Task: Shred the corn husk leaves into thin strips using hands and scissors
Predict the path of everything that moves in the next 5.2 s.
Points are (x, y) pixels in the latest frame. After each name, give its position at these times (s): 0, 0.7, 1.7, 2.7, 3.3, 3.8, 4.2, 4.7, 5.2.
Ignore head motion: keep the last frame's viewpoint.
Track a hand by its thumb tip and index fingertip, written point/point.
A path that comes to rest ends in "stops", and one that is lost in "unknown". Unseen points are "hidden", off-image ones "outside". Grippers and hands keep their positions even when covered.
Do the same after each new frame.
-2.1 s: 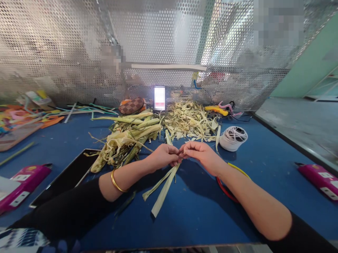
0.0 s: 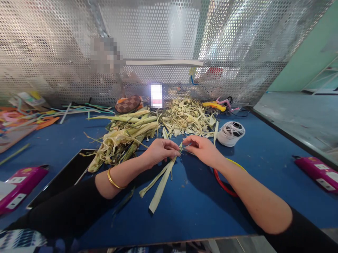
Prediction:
tied bunch of corn husk strips: (167, 173) (173, 175) (168, 175) (166, 174) (166, 171) (166, 165) stops
left hand: (181, 155)/(179, 151) (181, 154)/(179, 151) (175, 150)/(177, 153) (179, 150)/(178, 151) (176, 149)/(175, 152) (167, 148)/(168, 152) (171, 146)/(168, 151) (175, 142)/(171, 148) (174, 142)/(171, 148)
right hand: (185, 150)/(183, 149) (179, 154)/(179, 156) (180, 154)/(178, 157) (177, 152)/(177, 153) (180, 148)/(180, 150) (181, 145)/(184, 149) (179, 145)/(181, 149) (178, 148)/(180, 152) (177, 149)/(177, 151)

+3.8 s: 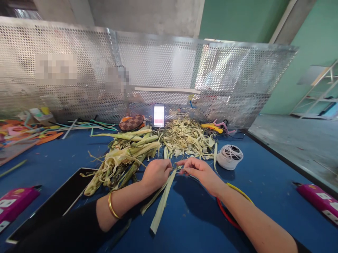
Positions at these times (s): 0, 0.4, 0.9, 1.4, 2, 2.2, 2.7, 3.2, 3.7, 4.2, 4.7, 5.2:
tied bunch of corn husk strips: (167, 189) (169, 188) (170, 190) (169, 190) (173, 193) (181, 192) (164, 181) (156, 181) (158, 170) (160, 163) (157, 162) (169, 142)
red and yellow handled scissors: (226, 195) (226, 195) (226, 195) (226, 195) (226, 195) (226, 195) (226, 195) (226, 195) (220, 187) (221, 166) (200, 166) (200, 171)
left hand: (169, 169)/(170, 174) (174, 167)/(170, 172) (177, 164)/(174, 169) (177, 164)/(173, 170) (180, 166)/(178, 171) (183, 168)/(180, 168) (183, 162)/(180, 163) (180, 155)/(171, 159) (180, 142)/(171, 148) (180, 136)/(171, 142) (174, 136)/(172, 142) (175, 141)/(174, 147)
right hand: (184, 168)/(186, 172) (181, 166)/(183, 171) (181, 170)/(182, 174) (180, 171)/(180, 173) (180, 172)/(180, 178) (183, 166)/(182, 170) (186, 161)/(183, 163) (181, 177)/(177, 175) (246, 211)/(223, 186) (216, 175)/(208, 160) (205, 150)/(189, 162) (200, 152)/(185, 166)

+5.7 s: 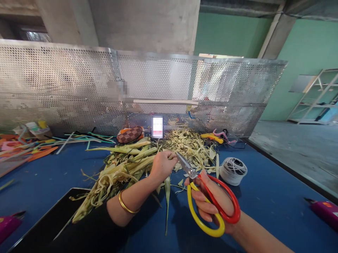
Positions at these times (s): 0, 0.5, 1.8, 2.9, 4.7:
tied bunch of corn husk strips: (171, 158) hidden (197, 186) (192, 176) (185, 174)
red and yellow handled scissors: (204, 191) (202, 182) (206, 204) stops
right hand: (200, 169)/(188, 184) (193, 177)/(197, 173) (193, 173)/(195, 181) (201, 169)/(202, 176) (194, 182)/(191, 186)

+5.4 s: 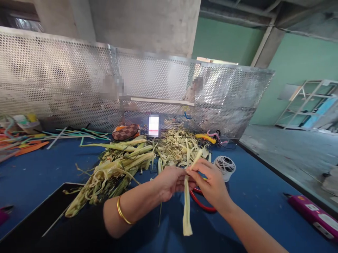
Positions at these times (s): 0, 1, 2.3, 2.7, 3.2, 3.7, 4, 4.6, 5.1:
tied bunch of corn husk strips: (187, 174) (183, 161) (184, 174) (189, 175) (180, 164) (184, 166) (188, 166) (183, 159) (188, 168)
left hand: (191, 172)/(194, 176) (186, 161)/(189, 162) (191, 171)/(194, 177) (194, 170)/(195, 183) (183, 160)/(187, 160) (188, 162)/(191, 167) (188, 163)/(194, 168) (181, 160)/(188, 162) (186, 167)/(191, 171)
right hand: (191, 169)/(190, 177) (189, 165)/(187, 172) (197, 164)/(195, 159) (202, 167)/(200, 170) (188, 177)/(185, 179) (183, 186)/(173, 182) (201, 164)/(199, 164) (190, 166)/(192, 169) (196, 168)/(188, 166)

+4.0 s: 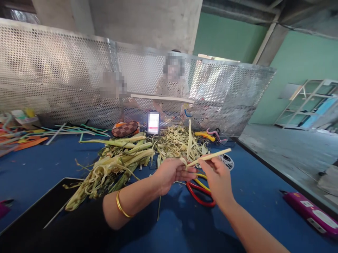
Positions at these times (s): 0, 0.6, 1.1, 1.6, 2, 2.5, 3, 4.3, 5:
tied bunch of corn husk strips: (187, 163) (182, 156) (187, 164) (191, 167) (194, 165) (189, 164) (191, 168) (192, 171) (198, 179)
left hand: (187, 160)/(193, 165) (180, 157)/(187, 159) (185, 164)/(190, 168) (198, 169)/(193, 175) (194, 171)/(196, 174) (189, 160)/(187, 168) (191, 162)/(189, 170) (193, 173)/(192, 181) (197, 186)/(195, 194)
right hand: (199, 160)/(198, 161) (189, 163)/(191, 166) (195, 165)/(187, 162) (194, 162)/(192, 168) (196, 160)/(198, 168) (196, 163)/(191, 163) (217, 153)/(209, 153) (193, 164)/(190, 165) (193, 168)/(196, 174)

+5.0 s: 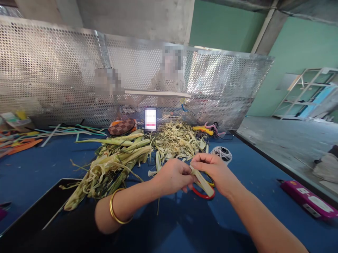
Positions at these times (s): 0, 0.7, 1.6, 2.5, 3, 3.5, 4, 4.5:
tied bunch of corn husk strips: (195, 173) (199, 179) (188, 164) (184, 158) (179, 158) (180, 161) (178, 158) (182, 158)
left hand: (195, 180)/(193, 188) (210, 195)/(199, 199) (190, 160)/(188, 168) (188, 157)/(188, 159) (190, 157)/(189, 161) (189, 157)/(188, 161) (183, 152)/(186, 153) (190, 155)/(184, 161)
right hand: (191, 163)/(194, 169) (206, 144)/(206, 148) (214, 151)/(204, 151) (190, 169)/(183, 169) (183, 179)/(184, 182) (180, 185)/(182, 189) (185, 181)/(177, 176) (185, 164)/(188, 170)

